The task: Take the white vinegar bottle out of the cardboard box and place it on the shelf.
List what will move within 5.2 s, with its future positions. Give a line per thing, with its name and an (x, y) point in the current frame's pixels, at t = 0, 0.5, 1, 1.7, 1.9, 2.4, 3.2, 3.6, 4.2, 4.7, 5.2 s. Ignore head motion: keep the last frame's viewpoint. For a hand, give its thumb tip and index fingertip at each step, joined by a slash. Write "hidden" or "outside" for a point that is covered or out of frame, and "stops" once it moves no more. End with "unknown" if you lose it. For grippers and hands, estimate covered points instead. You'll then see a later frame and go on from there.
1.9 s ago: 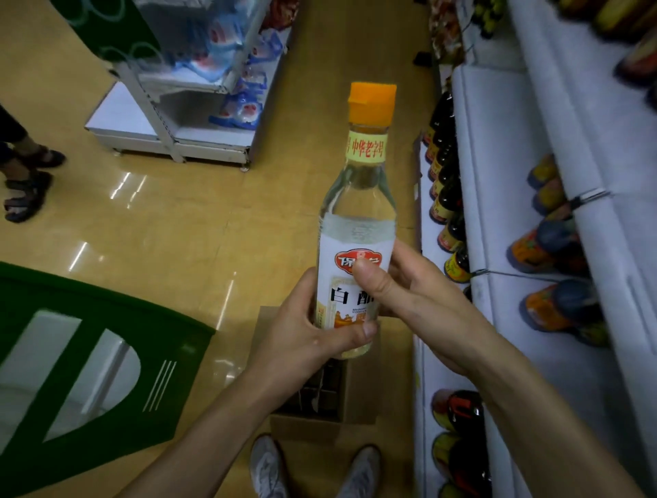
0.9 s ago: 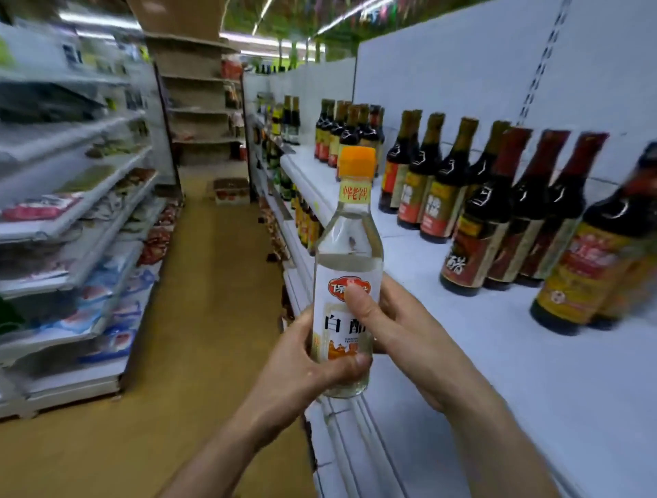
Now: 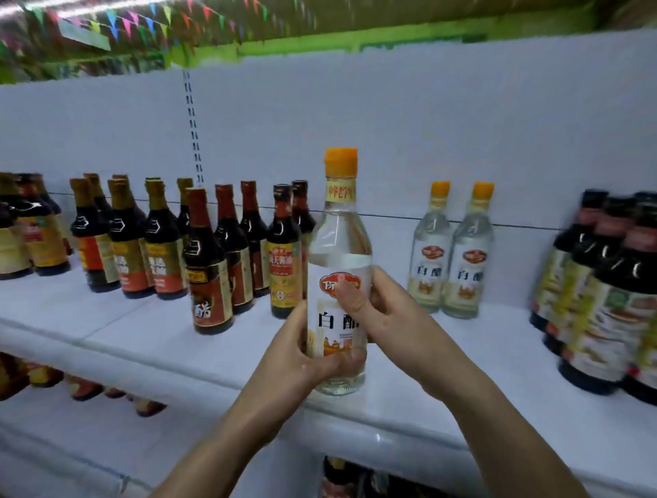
white vinegar bottle with orange cap: (340, 275) (468, 290) (460, 277) (441, 276) (437, 275) (433, 271) (428, 267) (426, 265) (428, 262) stops
left hand: (360, 358)/(347, 312) (485, 367)/(481, 320) (476, 333)/(468, 297) (456, 328)/(445, 296) (450, 327)/(442, 293) (451, 317)/(440, 280) (444, 313)/(420, 281) (439, 312)/(422, 285) (444, 298)/(415, 271) (402, 281)/(380, 250) (280, 327)/(258, 299)
right hand: (339, 279)/(333, 280) (481, 289)/(471, 278) (469, 269)/(461, 264) (447, 269)/(441, 260) (444, 267)/(438, 259) (436, 265)/(432, 261) (428, 276)/(435, 267) (427, 287)/(435, 269) (438, 276)/(452, 276) (404, 281)/(399, 267) (275, 328)/(260, 298)

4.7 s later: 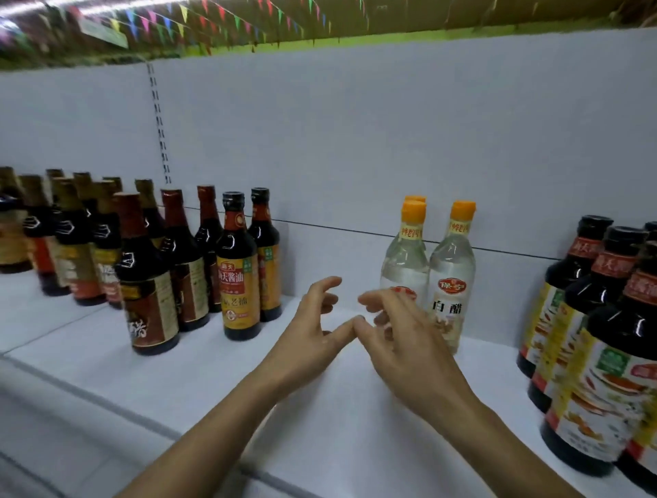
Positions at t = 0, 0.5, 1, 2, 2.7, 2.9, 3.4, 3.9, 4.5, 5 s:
left hand: (361, 314)/(343, 274) (195, 365)/(178, 328) outside outside outside outside outside outside outside outside
right hand: (358, 316)/(356, 298) (174, 372)/(166, 331) outside outside outside outside outside outside outside outside

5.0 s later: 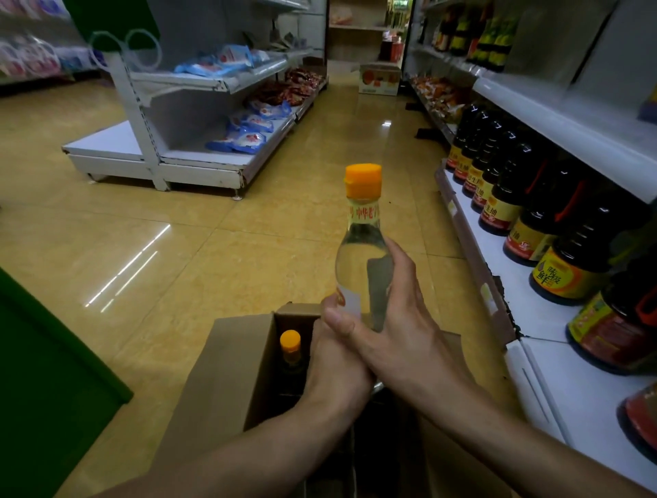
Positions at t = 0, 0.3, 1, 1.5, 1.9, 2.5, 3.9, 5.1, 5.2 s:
white vinegar bottle with orange cap: (364, 275) (380, 258) (368, 261) (357, 260) (355, 278) (390, 319) hidden hidden hidden
left hand: (382, 313)/(378, 305) (401, 346)/(367, 283) (389, 346)/(369, 305) (382, 334)/(365, 305) (384, 364)/(363, 333) outside/(384, 399) unknown
right hand: (327, 309)/(383, 228) (357, 277)/(385, 228) (376, 254)/(355, 241) (353, 260)/(345, 253) (347, 284)/(344, 279) (396, 321)/(384, 293) unknown

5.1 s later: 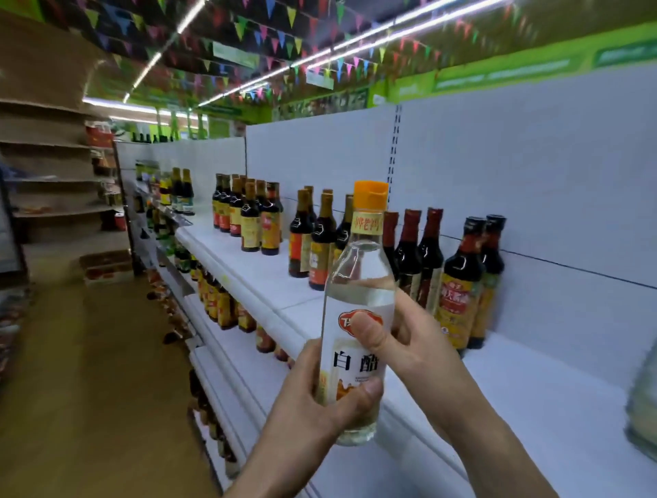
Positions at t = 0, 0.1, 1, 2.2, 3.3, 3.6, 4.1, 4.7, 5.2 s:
white vinegar bottle with orange cap: (645, 395) (645, 395) (645, 395) (645, 395) outside outside outside outside outside
white vinegar bottle with orange cap: (358, 316) (378, 316) outside outside outside outside outside outside outside
left hand: (378, 387)/(359, 342) (398, 392)/(380, 344) outside outside outside outside outside outside/(656, 347) outside
right hand: (354, 319)/(348, 288) (373, 318)/(369, 289) outside outside outside outside outside outside outside

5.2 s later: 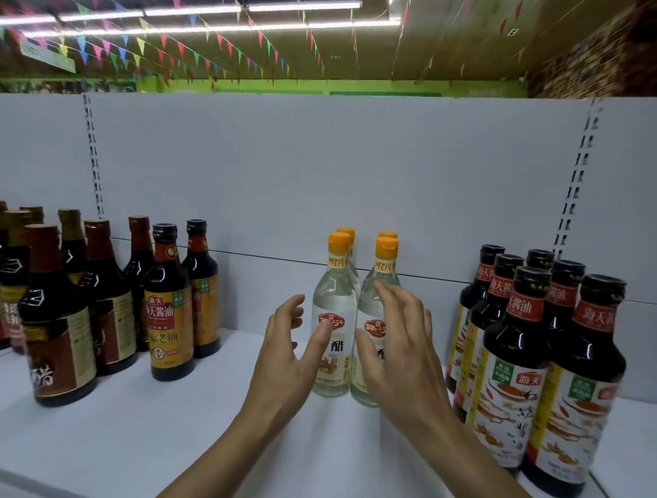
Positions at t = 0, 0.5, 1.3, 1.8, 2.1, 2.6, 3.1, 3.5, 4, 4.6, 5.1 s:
left hand: (326, 322)/(303, 290) (168, 391)/(149, 350) outside unknown
right hand: (359, 329)/(377, 282) (202, 386)/(215, 324) outside outside unknown

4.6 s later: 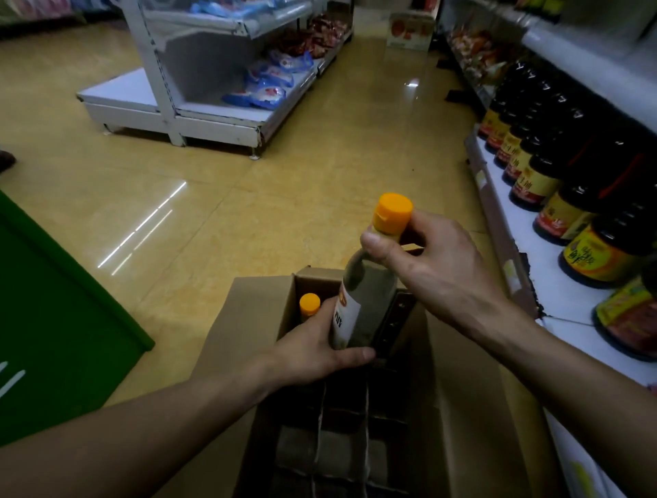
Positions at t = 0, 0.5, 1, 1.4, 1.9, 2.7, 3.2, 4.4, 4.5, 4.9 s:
white vinegar bottle with orange cap: (369, 291) (381, 270) (378, 249) (377, 232) (367, 229) (417, 71) hidden hidden hidden hidden
left hand: (374, 347)/(356, 287) (378, 356)/(365, 295) (400, 327)/(373, 278) (397, 301)/(372, 266) (389, 300)/(368, 269) (513, 209)/(394, 217) unknown
right hand: (363, 235)/(368, 238) (408, 189)/(381, 183) (375, 212)/(376, 169) (381, 222)/(371, 217) (384, 205)/(361, 223) outside/(407, 51) unknown

